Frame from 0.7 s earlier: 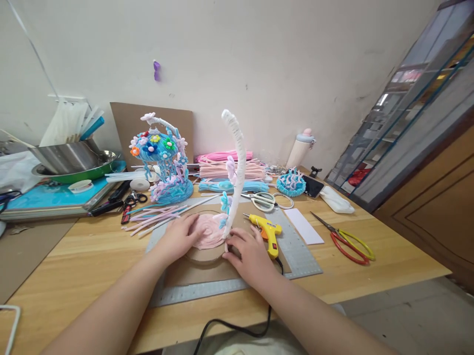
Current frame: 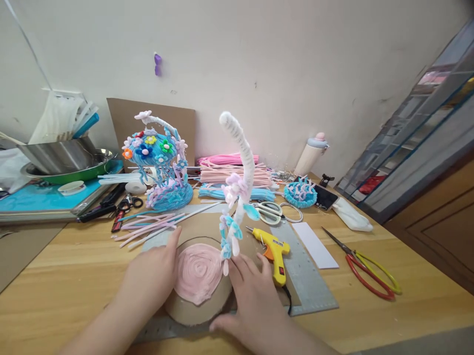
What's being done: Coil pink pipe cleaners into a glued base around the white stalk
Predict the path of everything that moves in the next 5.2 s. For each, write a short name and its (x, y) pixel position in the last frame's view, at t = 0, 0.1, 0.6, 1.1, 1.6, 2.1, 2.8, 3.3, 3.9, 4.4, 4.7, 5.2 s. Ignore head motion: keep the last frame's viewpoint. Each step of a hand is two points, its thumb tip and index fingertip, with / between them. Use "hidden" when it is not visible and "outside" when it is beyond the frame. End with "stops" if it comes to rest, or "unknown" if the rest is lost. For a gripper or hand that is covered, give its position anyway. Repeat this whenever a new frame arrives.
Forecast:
white flowered stalk on pink coil and cardboard base: (238, 215) (239, 214) (235, 206) (229, 204) (228, 204) (227, 202) (228, 203) (226, 200) (224, 201) (219, 200) stops
yellow hot glue gun: (275, 248) (275, 248) (275, 248) (275, 248) (273, 246) (299, 232) (275, 253) (260, 258) (255, 256) (256, 257) (256, 259) (258, 263)
left hand: (171, 254)/(178, 230) (169, 259)/(178, 233) (214, 249)/(219, 247) (217, 252)/(221, 249) (217, 251)/(219, 250) (218, 251)/(219, 249) (215, 248)/(219, 248) (216, 247)/(218, 249) (216, 246)/(218, 247) (215, 245)/(215, 248) stops
right hand: (205, 327)/(221, 264) (208, 321)/(220, 262) (216, 301)/(219, 256) (222, 294)/(222, 249) (269, 253)/(284, 266) (296, 234)/(286, 237) (268, 254)/(259, 268) (256, 259)/(255, 277) (250, 260)/(249, 272) (252, 262)/(247, 266) (253, 264)/(248, 271) (253, 271)/(247, 272)

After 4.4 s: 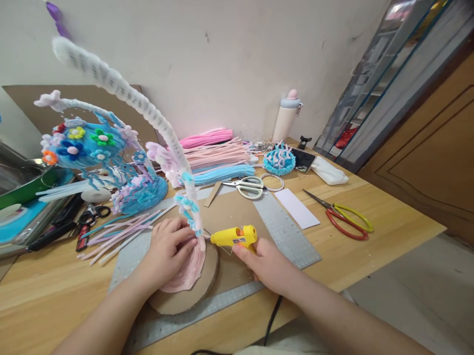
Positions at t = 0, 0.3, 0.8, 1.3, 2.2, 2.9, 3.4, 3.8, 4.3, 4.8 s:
white flowered stalk on pink coil and cardboard base: (190, 189) (189, 190) (188, 190) (194, 192) (195, 189) (202, 192) (204, 191) stops
yellow hot glue gun: (239, 238) (240, 240) (241, 244) (232, 254) (265, 213) stops
right hand: (234, 246)/(231, 250) (235, 248)/(233, 254) (235, 254)/(232, 256) (229, 267)/(234, 266) (219, 239)/(212, 237) (214, 248)/(205, 255) (216, 255)/(204, 257) (215, 258)/(201, 257) stops

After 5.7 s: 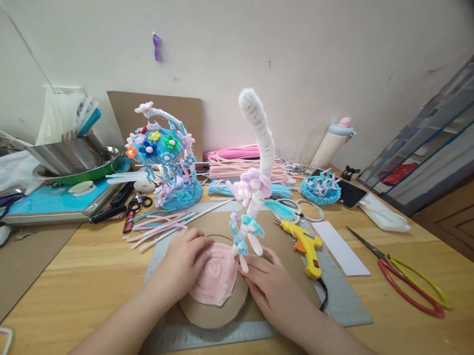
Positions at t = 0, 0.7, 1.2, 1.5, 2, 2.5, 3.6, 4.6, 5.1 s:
white flowered stalk on pink coil and cardboard base: (252, 210) (258, 226) (261, 229) (260, 228) stops
left hand: (207, 250)/(214, 244) (204, 262)/(224, 252) (191, 234)/(196, 219) (188, 224)/(194, 229) (187, 244)/(207, 248) (189, 243)/(213, 241) (201, 238)/(209, 235) (205, 242)/(206, 247) (194, 222)/(192, 234)
right hand: (250, 277)/(229, 268) (254, 277)/(230, 260) (255, 281)/(234, 264) (254, 283)/(233, 266) (252, 279)/(231, 258) (251, 281)/(231, 261) stops

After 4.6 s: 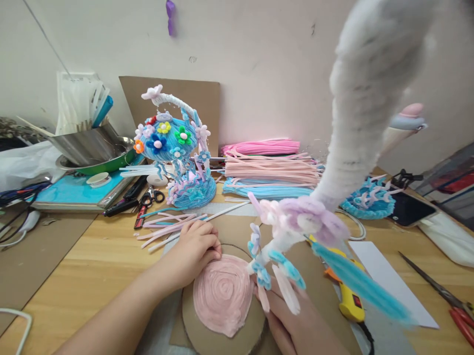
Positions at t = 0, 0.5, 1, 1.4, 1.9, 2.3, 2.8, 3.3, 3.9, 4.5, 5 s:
white flowered stalk on pink coil and cardboard base: (278, 245) (281, 243) (281, 244) (282, 242) (281, 242) (284, 241) (283, 240) (279, 225) stops
left hand: (217, 251)/(218, 258) (205, 230)/(203, 241) (208, 248)/(213, 261) (209, 264)/(206, 263) (209, 274)/(206, 277) (192, 228)/(184, 236) outside/(237, 281) outside/(219, 300) (239, 329)/(238, 337) (167, 270)/(158, 290) (215, 312)/(219, 321)
right hand: (272, 307)/(247, 283) (273, 308)/(250, 284) (273, 308)/(250, 281) (272, 308)/(251, 280) (272, 308)/(250, 281) (271, 312)/(249, 279) (273, 310)/(251, 281) (272, 309)/(248, 293) (270, 314)/(249, 300) stops

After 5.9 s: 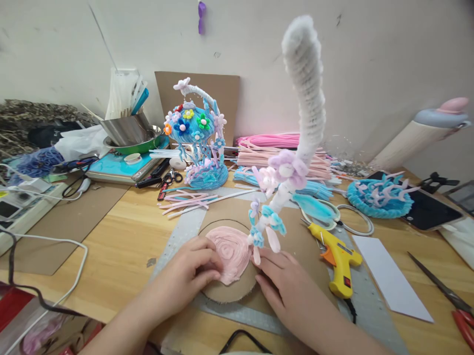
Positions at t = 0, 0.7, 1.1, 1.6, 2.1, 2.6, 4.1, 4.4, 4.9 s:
left hand: (218, 266)/(222, 270) (194, 239)/(193, 247) (159, 211)/(162, 214) (241, 277)/(244, 287) (165, 217)/(157, 228) (180, 222)/(180, 221) (186, 235)/(182, 233) (194, 235)/(193, 227) (183, 232)/(174, 247)

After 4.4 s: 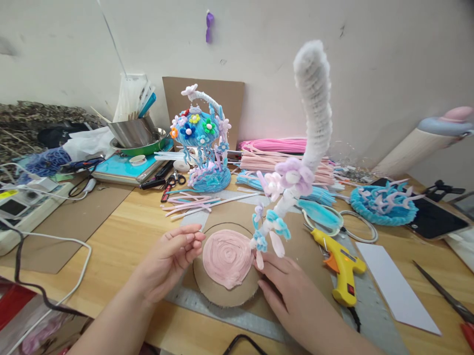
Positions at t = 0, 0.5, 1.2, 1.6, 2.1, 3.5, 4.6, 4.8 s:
white flowered stalk on pink coil and cardboard base: (282, 206) (281, 206) (273, 206) (258, 194) (256, 192) (257, 196) (249, 188) (247, 188)
yellow hot glue gun: (342, 258) (342, 258) (342, 258) (342, 258) (342, 258) (338, 256) (312, 244) (305, 251)
left hand: (198, 237)/(197, 229) (188, 234)/(179, 248) (212, 302)/(211, 240) (247, 308)/(220, 256) (233, 295)/(226, 243) (239, 245)/(247, 249) (248, 240)/(258, 241) (245, 241)/(256, 241)
right hand: (266, 278)/(248, 261) (266, 278)/(248, 261) (255, 298)/(249, 259) (268, 262)/(258, 242) (269, 261)/(258, 241) (334, 253)/(349, 284) (306, 244)/(303, 262) (299, 250)/(300, 269)

